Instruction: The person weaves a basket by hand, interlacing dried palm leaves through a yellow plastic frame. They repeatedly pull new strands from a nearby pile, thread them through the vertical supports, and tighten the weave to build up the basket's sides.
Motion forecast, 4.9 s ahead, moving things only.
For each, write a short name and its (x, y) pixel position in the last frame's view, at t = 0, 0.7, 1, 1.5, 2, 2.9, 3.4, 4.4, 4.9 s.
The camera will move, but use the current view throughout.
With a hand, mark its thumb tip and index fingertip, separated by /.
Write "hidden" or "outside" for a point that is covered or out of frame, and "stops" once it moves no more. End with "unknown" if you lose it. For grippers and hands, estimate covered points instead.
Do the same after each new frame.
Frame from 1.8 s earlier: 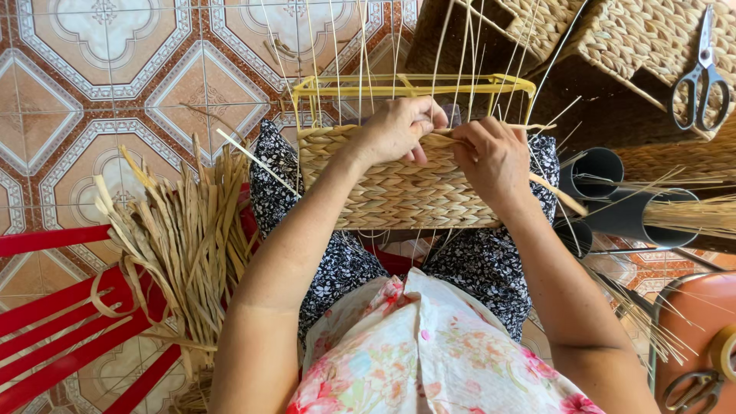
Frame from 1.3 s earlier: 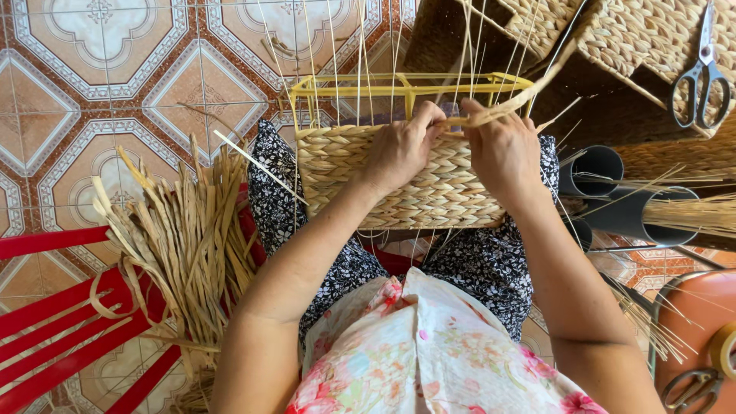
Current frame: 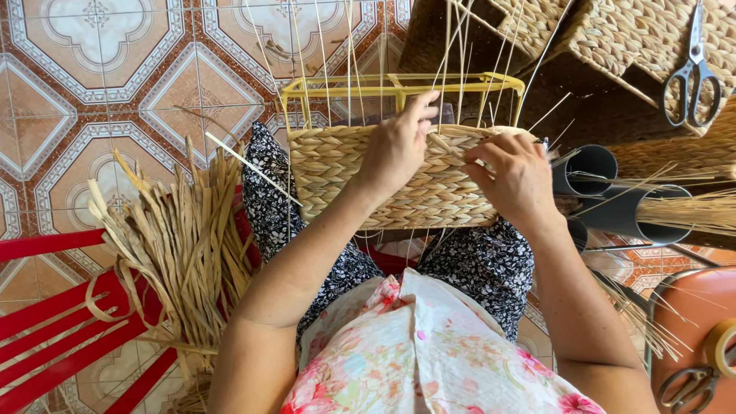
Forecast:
long thick dried palm strand: hidden hidden hidden hidden hidden (119, 262) (101, 268) (661, 267) (612, 192)
short pale dried palm strand: (458, 152) (471, 125) (515, 139) (470, 150) (442, 172) (394, 210) (394, 210) (493, 191) (487, 187)
left hand: (429, 119)/(433, 103) (447, 128)/(447, 122) (455, 117)/(453, 121) (457, 110)/(459, 113) (274, 177)/(279, 162) (157, 250)/(148, 250) (57, 227)/(60, 217) (437, 141)/(434, 131) (443, 134)/(439, 135)
right hand: (469, 166)/(475, 158) (469, 104)/(469, 101) (486, 133)/(479, 127) (493, 139)/(505, 135) (489, 173)/(495, 164) (490, 192)/(490, 182) (462, 201)/(458, 187) (608, 189)/(613, 173) (475, 139)/(480, 131)

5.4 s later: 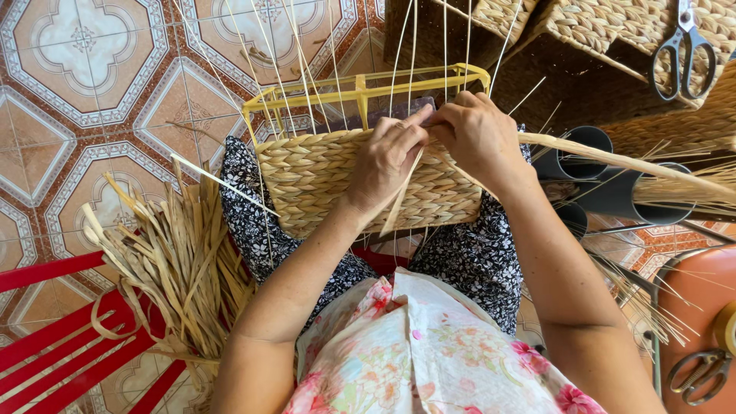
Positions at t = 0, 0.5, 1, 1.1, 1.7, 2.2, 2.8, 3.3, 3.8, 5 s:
long thick dried palm strand: (587, 151) (591, 134) (722, 190) outside hidden hidden hidden hidden hidden (706, 339)
thin tan dried palm strand: hidden hidden hidden hidden hidden hidden (166, 289) (160, 314) (340, 250) (349, 251)
short pale dried palm strand: (460, 170) (435, 149) (477, 176) (479, 173) (475, 171) (440, 154) (449, 151) (468, 179) stops
left hand: (426, 141)/(424, 138) (424, 115)/(418, 118) (426, 116)/(421, 115) (423, 115)/(420, 114) (428, 107)/(425, 101) (205, 167)/(203, 153) (165, 265)/(159, 268) (131, 211)/(138, 204) (211, 218)/(205, 217) (351, 217)/(352, 208)
right hand: (434, 128)/(443, 123) (461, 143)/(468, 140) (578, 144)/(583, 141) (670, 174)/(679, 175) outside (474, 174)/(476, 163) (476, 177)/(480, 168) (410, 191)/(404, 181) (401, 188)/(388, 185) (381, 190)/(377, 168)

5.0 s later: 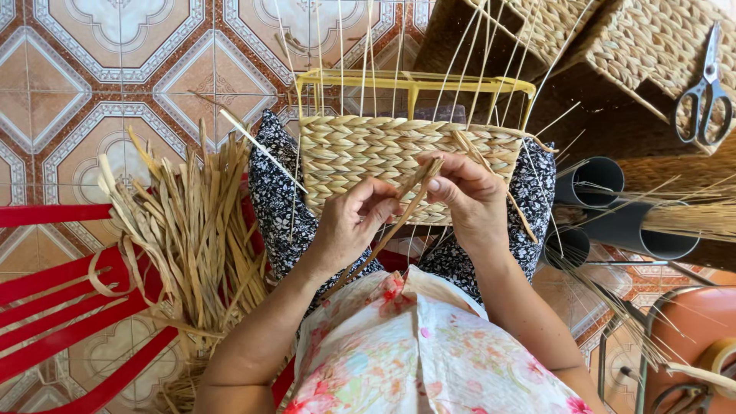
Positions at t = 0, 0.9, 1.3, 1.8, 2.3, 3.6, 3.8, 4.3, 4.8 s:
thin tan dried palm strand: (388, 236) (641, 201) (593, 165) (594, 151) (600, 152) (544, 146) (556, 145) (633, 126) (618, 132)
left hand: (395, 203)/(396, 195) (475, 127)/(470, 121) (459, 142)/(462, 139) (471, 123)/(467, 122) (482, 126)/(474, 130) (469, 107)/(465, 106) (481, 129)/(489, 113) (504, 132)/(498, 136) (504, 133)/(506, 129)
right hand: (431, 182)/(430, 160) (529, 151)/(529, 139) (490, 133)/(493, 122) (485, 143)/(500, 138) (517, 131)/(520, 128) (544, 147)/(554, 138) (507, 181)/(521, 167) (531, 141)/(525, 138) (542, 109)/(536, 108)

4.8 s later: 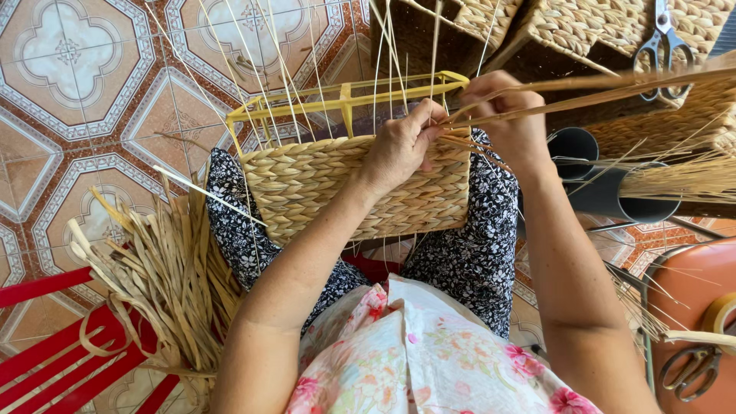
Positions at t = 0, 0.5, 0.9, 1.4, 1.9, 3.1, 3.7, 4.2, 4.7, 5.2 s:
thin tan dried palm strand: (552, 103) (544, 140) (537, 148) (533, 123) (513, 141) (493, 155) (501, 163) (524, 145) hidden hidden
left hand: (442, 126)/(443, 121) (449, 117)/(450, 116) (441, 103)/(443, 103) (438, 115)/(435, 82) (463, 129)/(448, 126) (452, 96)/(454, 91) (473, 124)/(475, 103) (469, 99)/(464, 102) (471, 106)/(466, 105) (447, 95)/(440, 88)
right hand: (473, 95)/(467, 94) (477, 127)/(489, 99) (483, 127)/(484, 119) (489, 133)/(495, 129) (462, 93)/(466, 92) (494, 112)/(485, 95) (526, 101)/(529, 94) (474, 138)/(477, 117) (470, 112)/(472, 102) (468, 124)/(460, 94)

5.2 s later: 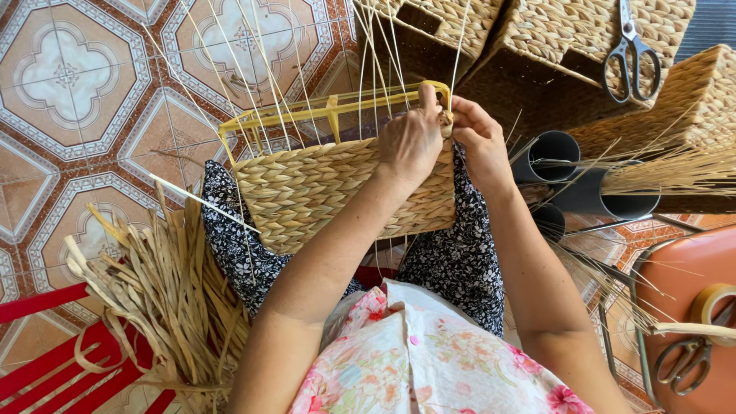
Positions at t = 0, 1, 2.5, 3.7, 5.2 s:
partly woven basket with yellow frame: (342, 169) (342, 169) (340, 174) (365, 167) (367, 168)
left hand: (432, 105)/(425, 99) (440, 129)/(438, 124) (421, 128)/(439, 110) (235, 206)/(230, 192) (54, 273)/(58, 270)
right hand: (453, 132)/(445, 104) (457, 132)/(457, 109) (439, 121)/(432, 117) (470, 112)/(464, 103) (461, 133)/(457, 116)

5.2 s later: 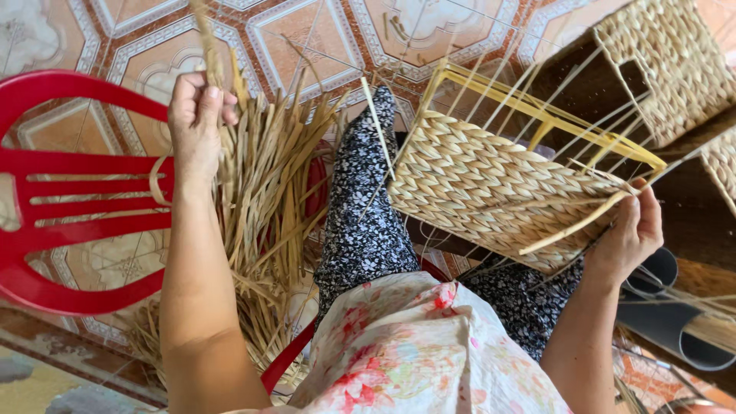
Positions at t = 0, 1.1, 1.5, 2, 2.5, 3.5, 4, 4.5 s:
partly woven basket with yellow frame: (517, 173) (517, 170) (505, 168) (502, 168) (499, 168) (502, 172) (500, 174) (496, 172)
flat brownish dried palm strand: (216, 92) (464, 191) (466, 187) (467, 181) (460, 189) (446, 197) (441, 200) (448, 194)
left hand: (217, 86)/(221, 86) (582, 194)/(584, 189) (605, 179)/(602, 174) (597, 180)/(593, 177) (564, 184)/(578, 173) (617, 194)/(616, 187) (565, 172)/(569, 155) (565, 169)/(584, 162)
right hand: (633, 196)/(638, 179) (644, 201)/(641, 192) (624, 192)/(631, 189) (624, 189)/(632, 190) (638, 169)/(641, 169) (597, 170)/(592, 167) (602, 168)/(610, 166) (600, 166)/(600, 161)

